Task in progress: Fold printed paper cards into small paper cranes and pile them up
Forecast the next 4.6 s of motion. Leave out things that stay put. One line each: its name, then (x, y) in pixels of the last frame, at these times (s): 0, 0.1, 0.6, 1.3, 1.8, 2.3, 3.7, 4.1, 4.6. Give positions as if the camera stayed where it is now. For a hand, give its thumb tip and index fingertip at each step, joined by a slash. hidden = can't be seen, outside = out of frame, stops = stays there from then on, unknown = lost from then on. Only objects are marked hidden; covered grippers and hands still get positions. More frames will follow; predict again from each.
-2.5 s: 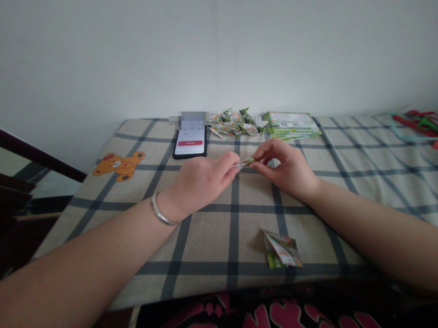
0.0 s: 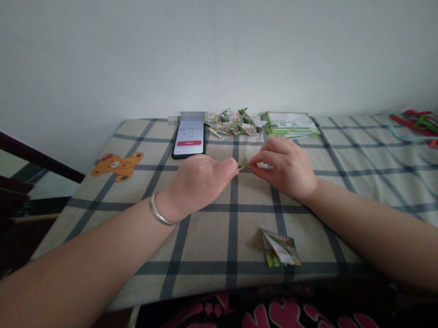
folded green printed paper card: (242, 167) (242, 166) (241, 168) (237, 169) (239, 157) (236, 168) stops
left hand: (238, 172)/(226, 174) (237, 171)/(227, 173) (237, 171)/(230, 172) (236, 172)/(236, 163) (229, 165)/(232, 152) (237, 172)/(236, 172) (239, 169)/(238, 172) (239, 168)/(237, 173) (235, 165)/(235, 171)
right hand: (249, 164)/(252, 165) (251, 163)/(253, 165) (248, 171)/(245, 169) (251, 171)/(249, 174) (254, 157)/(258, 161) (247, 169)/(251, 172) (247, 172)/(249, 175) (247, 175)/(249, 176) (251, 171)/(251, 171)

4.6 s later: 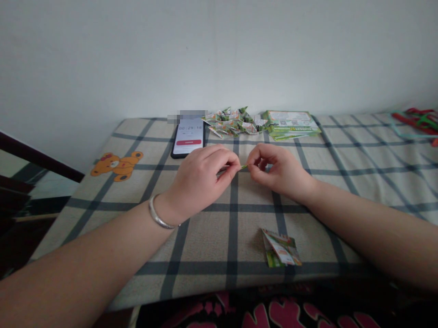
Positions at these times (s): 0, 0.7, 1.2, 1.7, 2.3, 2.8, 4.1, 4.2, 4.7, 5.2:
left hand: (235, 165)/(235, 171) (229, 163)/(236, 151) (229, 161)/(233, 159) (225, 163)/(233, 158) (228, 161)/(230, 162) (236, 171)/(233, 170) (236, 169)/(235, 174) (236, 169)/(235, 174) (238, 171)/(237, 176) (238, 171)/(236, 178)
right hand: (251, 170)/(251, 171) (251, 155)/(255, 155) (251, 158)/(254, 155) (247, 171)/(242, 168) (245, 174)/(244, 168) (244, 170)/(249, 170) (244, 172)/(246, 173) (244, 173)/(245, 172) (248, 174)/(247, 174) (249, 175)/(249, 176)

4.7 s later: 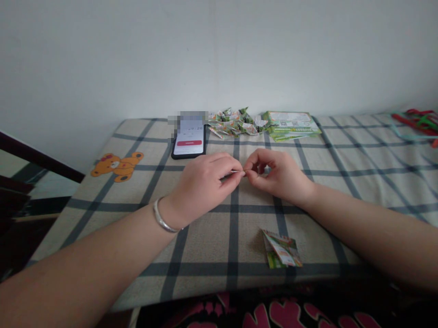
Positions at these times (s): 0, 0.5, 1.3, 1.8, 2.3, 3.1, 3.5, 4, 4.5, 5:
folded green printed paper card: (238, 172) (237, 172) (235, 164) (235, 168) (238, 164) (242, 160) (240, 159) (241, 160) (240, 163) (240, 165)
left hand: (239, 172)/(237, 177) (239, 172)/(237, 179) (236, 164)/(238, 167) (233, 162)/(238, 160) (234, 161)/(231, 152) (241, 173)/(239, 153) (243, 176)/(240, 152) (240, 171)/(242, 151) (237, 169)/(242, 151) (234, 169)/(241, 151)
right hand: (249, 175)/(248, 175) (250, 176)/(250, 177) (249, 164)/(251, 165) (249, 152)/(255, 155) (243, 168)/(245, 162) (243, 166)/(242, 157) (242, 169)/(242, 156) (244, 168)/(244, 152) (246, 167)/(243, 154) (251, 164)/(244, 155)

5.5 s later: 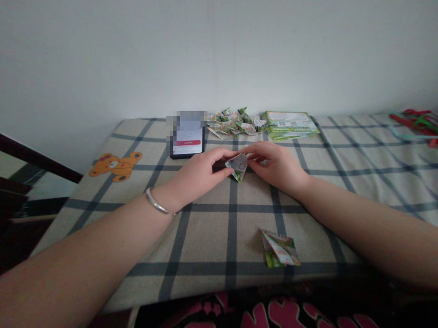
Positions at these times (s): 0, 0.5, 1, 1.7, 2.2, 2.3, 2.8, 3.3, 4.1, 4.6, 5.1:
left hand: (233, 171)/(239, 156) (233, 172)/(240, 165) (233, 176)/(237, 171) (231, 171)/(230, 164) (227, 172)/(229, 172) (226, 171)/(228, 172) (225, 171)/(226, 174) (223, 172)/(225, 174) (221, 180)/(226, 177) (218, 179)/(220, 180) (228, 183)/(235, 170)
right hand: (253, 162)/(239, 157) (248, 172)/(238, 171) (248, 176)/(240, 178) (248, 169)/(244, 166) (250, 172)/(242, 172) (250, 172)/(243, 173) (246, 180)/(239, 182) (246, 182)/(238, 183) (246, 182)/(239, 184) (246, 181)/(239, 185) (249, 180)/(241, 184)

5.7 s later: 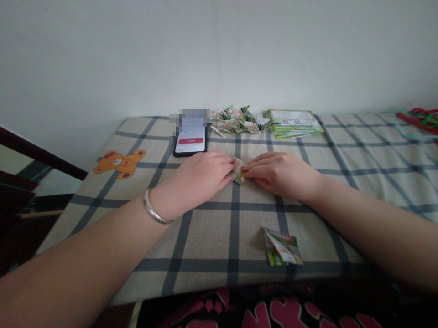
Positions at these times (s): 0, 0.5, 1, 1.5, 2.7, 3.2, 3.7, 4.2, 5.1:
folded green printed paper card: (239, 172) (237, 170) (238, 171) (237, 172) (239, 171) (239, 171) (245, 180) stops
left hand: (236, 176)/(238, 167) (227, 174)/(222, 172) (230, 174)/(222, 173) (232, 176)/(222, 173) (226, 169)/(222, 173) (227, 167)/(223, 168) (237, 175)/(231, 180) (239, 174)/(235, 175) (237, 173)/(234, 174)
right hand: (254, 176)/(244, 180) (253, 174)/(247, 176) (250, 173)/(249, 172) (250, 174)/(252, 175) (253, 169)/(259, 174) (251, 165)/(257, 172) (249, 169)/(258, 175) (250, 170)/(253, 170) (250, 174)/(247, 172)

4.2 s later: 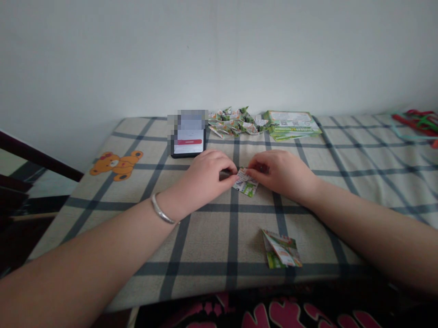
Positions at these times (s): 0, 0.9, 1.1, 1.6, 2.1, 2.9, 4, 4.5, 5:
left hand: (238, 176)/(234, 177) (237, 175)/(233, 176) (237, 175)/(235, 174) (237, 178)/(238, 177) (238, 182)/(243, 182) (230, 185)/(240, 183) (226, 186)/(237, 184) (225, 186)/(233, 184) (225, 184)/(231, 183)
right hand: (249, 172)/(253, 172) (250, 176)/(246, 174) (249, 176)/(246, 174) (249, 176)/(245, 176) (249, 176)/(246, 177) (254, 179)/(254, 184) (261, 178)/(265, 185) (266, 179)/(265, 186) (267, 180)/(265, 185)

